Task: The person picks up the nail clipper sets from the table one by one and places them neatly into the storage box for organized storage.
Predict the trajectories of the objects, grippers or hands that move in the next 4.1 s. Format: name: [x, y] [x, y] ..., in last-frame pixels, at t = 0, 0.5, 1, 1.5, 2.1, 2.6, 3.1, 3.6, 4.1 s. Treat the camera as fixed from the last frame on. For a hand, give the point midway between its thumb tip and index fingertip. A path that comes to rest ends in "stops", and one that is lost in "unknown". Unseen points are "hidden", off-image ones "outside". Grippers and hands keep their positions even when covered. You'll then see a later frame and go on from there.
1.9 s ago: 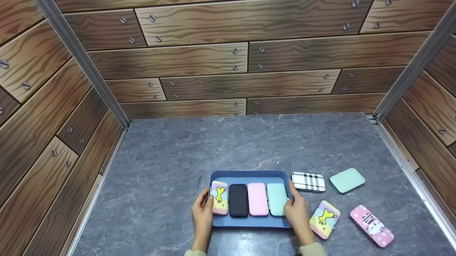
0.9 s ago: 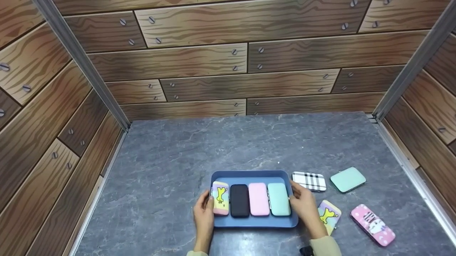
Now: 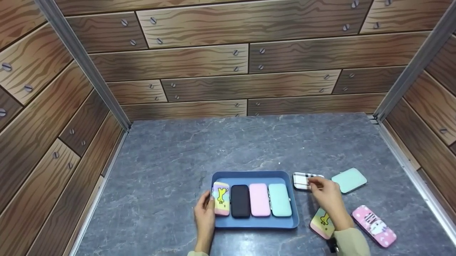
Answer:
right hand: [314, 183] [317, 182] [316, 182] [315, 184] [317, 189] [323, 196] [328, 203] [331, 208] [331, 209]

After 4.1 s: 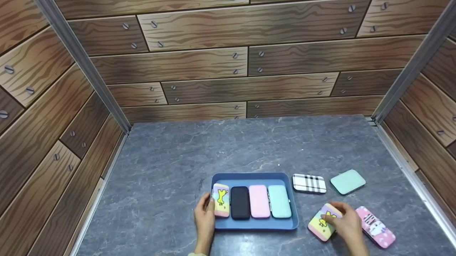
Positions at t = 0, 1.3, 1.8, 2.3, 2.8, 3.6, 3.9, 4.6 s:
pastel giraffe nail clipper case: [325, 222] [325, 218] [324, 216] [325, 213] [315, 204] [284, 192] [271, 191] [247, 195]
right hand: [331, 210] [332, 209] [332, 209] [336, 205] [324, 194] [294, 183] [281, 182] [257, 185]

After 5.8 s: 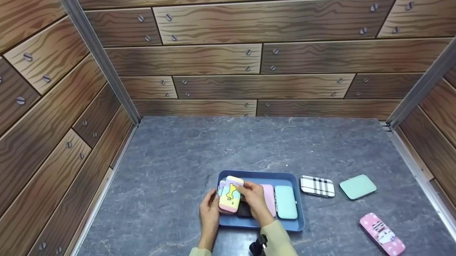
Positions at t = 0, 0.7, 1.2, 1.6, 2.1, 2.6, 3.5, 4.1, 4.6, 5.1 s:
right hand: [243, 185] [242, 183] [242, 185] [243, 185] [242, 188] [242, 188] [253, 187] [269, 182] [281, 179] [296, 178]

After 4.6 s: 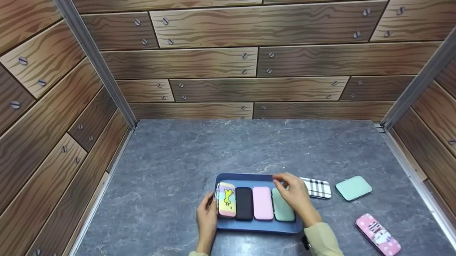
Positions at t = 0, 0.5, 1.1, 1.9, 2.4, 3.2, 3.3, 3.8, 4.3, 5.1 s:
white plaid nail clipper case: [316, 188] [316, 188] [316, 188] [316, 188] [306, 186] [309, 188] [310, 188] [310, 194] [309, 193] [308, 184]
right hand: [278, 181] [293, 180] [309, 182] [315, 186] [315, 186] [319, 187] [319, 187] [318, 194] [319, 194] [315, 188]

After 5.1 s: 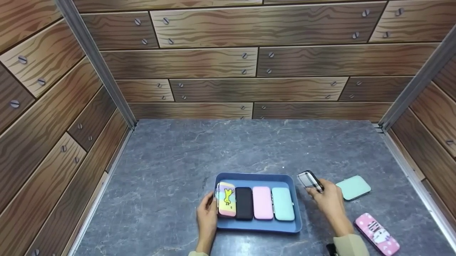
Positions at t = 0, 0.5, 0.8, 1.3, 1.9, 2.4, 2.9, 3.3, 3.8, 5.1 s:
white plaid nail clipper case: [311, 182] [306, 189] [299, 191] [284, 193] [269, 197] [258, 201] [251, 201] [247, 200] stops
right hand: [314, 188] [309, 188] [301, 190] [287, 193] [271, 196] [261, 199] [254, 201] [251, 200] [249, 198] [252, 196]

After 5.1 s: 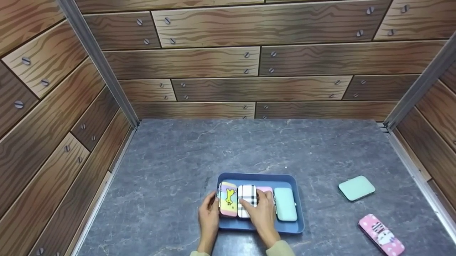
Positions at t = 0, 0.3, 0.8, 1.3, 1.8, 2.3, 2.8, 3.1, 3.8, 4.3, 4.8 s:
right hand: [254, 196] [254, 195] [259, 194] [264, 195] [270, 195] [279, 193] [291, 192] [296, 192] [306, 194] [313, 196] [322, 200]

